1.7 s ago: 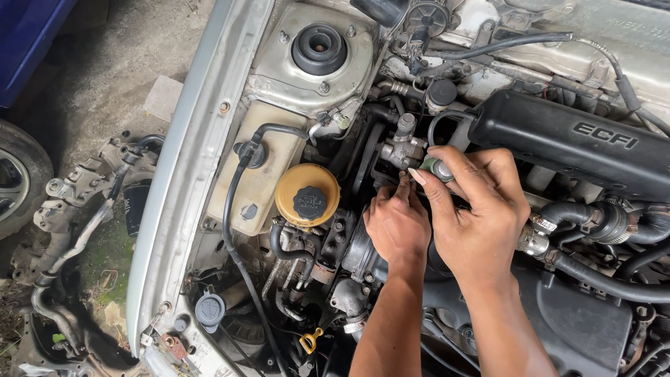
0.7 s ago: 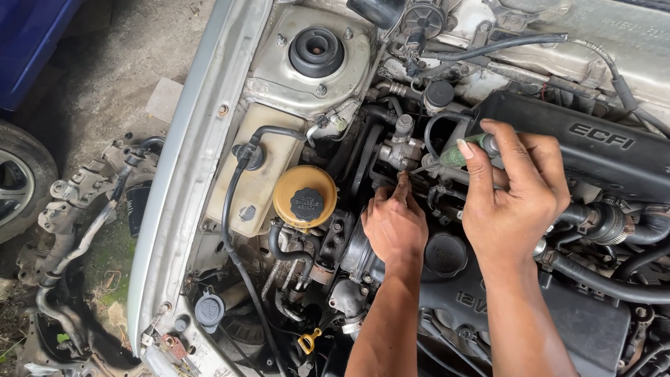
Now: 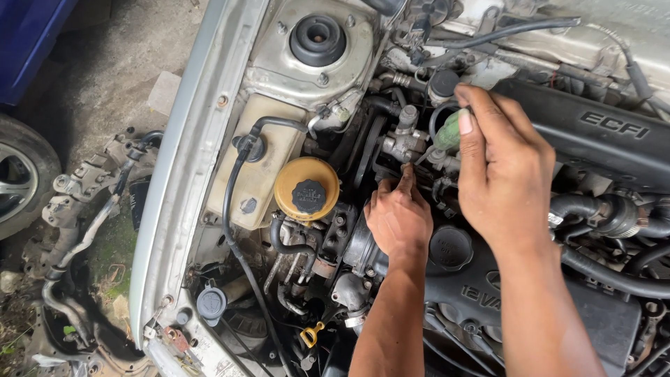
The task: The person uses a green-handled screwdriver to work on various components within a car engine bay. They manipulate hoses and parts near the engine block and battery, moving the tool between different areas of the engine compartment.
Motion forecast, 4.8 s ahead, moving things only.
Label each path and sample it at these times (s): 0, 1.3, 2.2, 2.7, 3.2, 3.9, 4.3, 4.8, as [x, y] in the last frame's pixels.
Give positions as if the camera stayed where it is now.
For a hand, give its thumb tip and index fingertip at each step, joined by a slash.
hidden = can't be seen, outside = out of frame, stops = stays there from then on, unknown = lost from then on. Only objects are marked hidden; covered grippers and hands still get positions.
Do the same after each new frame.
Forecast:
green-handled screwdriver: [448, 135] [420, 141] [431, 138] [427, 141] [433, 148] [433, 143] [432, 140] hidden
right hand: [466, 115]/[464, 84] [428, 137]/[413, 106] [453, 126]/[442, 97] [446, 136]/[439, 106] [452, 139]/[452, 106] [416, 125]/[441, 92] [425, 107]/[468, 79] [413, 109]/[454, 92]

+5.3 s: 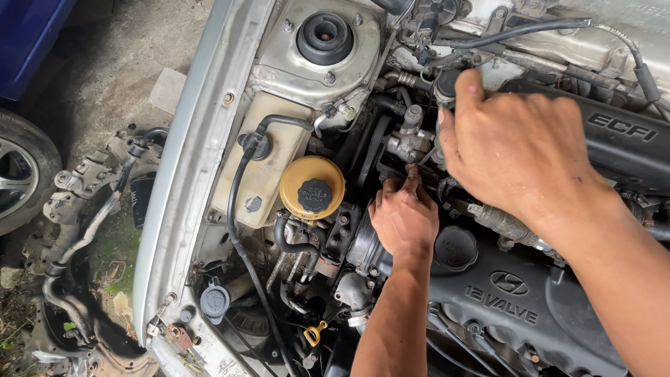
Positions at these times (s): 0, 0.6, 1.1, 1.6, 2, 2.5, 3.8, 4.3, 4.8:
green-handled screwdriver: hidden hidden hidden [445, 150] [442, 148] hidden [442, 138] [433, 149] [427, 150]
right hand: [444, 115]/[470, 79] [434, 112]/[480, 99] [444, 123]/[457, 99] [466, 115]/[483, 124] [451, 113]/[481, 115] [421, 134]/[439, 117] [439, 107]/[472, 64] [412, 114]/[485, 145] [413, 107]/[463, 80]

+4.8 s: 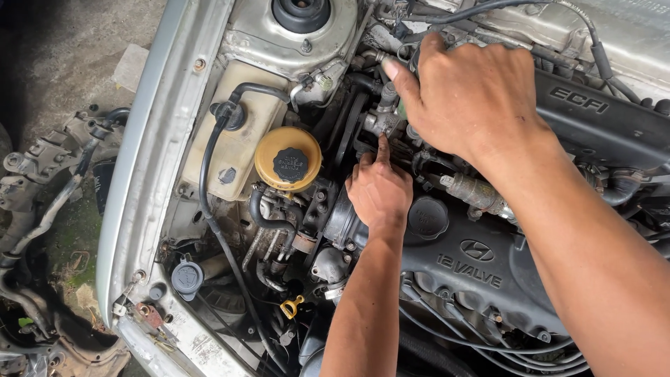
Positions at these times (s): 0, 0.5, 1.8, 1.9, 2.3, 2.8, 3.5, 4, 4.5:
green-handled screwdriver: [403, 111] [409, 108] hidden hidden hidden hidden [407, 85] [417, 107] [394, 96]
right hand: [390, 64]/[438, 42] [415, 79]/[442, 28] [391, 77]/[440, 56] [394, 84]/[435, 45] [395, 82]/[440, 52] [416, 79]/[447, 50] [393, 96]/[430, 48] [418, 69]/[459, 44] [367, 96]/[401, 70]

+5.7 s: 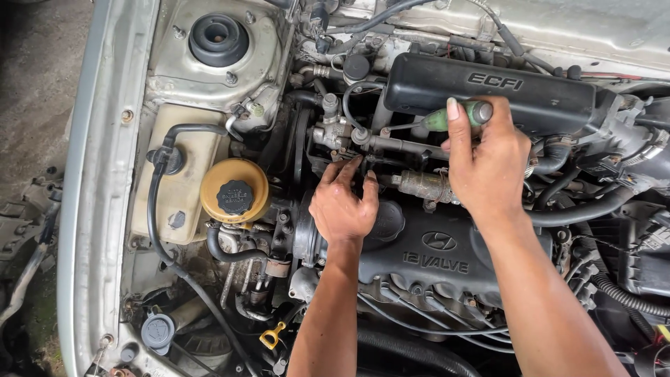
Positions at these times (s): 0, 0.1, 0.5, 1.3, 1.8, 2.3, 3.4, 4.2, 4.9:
green-handled screwdriver: [438, 120] [435, 114] [422, 79] [408, 100] [406, 90] [405, 101] [415, 94] [412, 106] [426, 89]
left hand: [371, 176]/[361, 158] [371, 178]/[362, 159] [369, 178]/[359, 157] [392, 140]/[389, 117] [395, 139]/[396, 129] [393, 141]/[395, 132] [393, 146]/[396, 134] [390, 154]/[396, 138] [381, 151]/[393, 130]
right hand: [455, 104]/[461, 108] [454, 95]/[468, 97] [435, 49]/[432, 38] [400, 64]/[434, 22] [384, 62]/[427, 28] [399, 46]/[441, 81] [403, 58]/[451, 60] [416, 59]/[441, 19] [420, 50]/[464, 29]

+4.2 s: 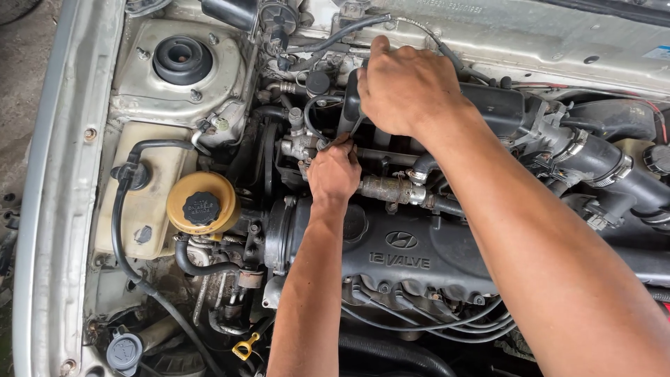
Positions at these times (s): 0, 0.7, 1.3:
green-handled screwdriver: [362, 115] [374, 99] [389, 108]
right hand: [360, 73]/[381, 39] [363, 66]/[401, 47] [393, 85]/[413, 72]

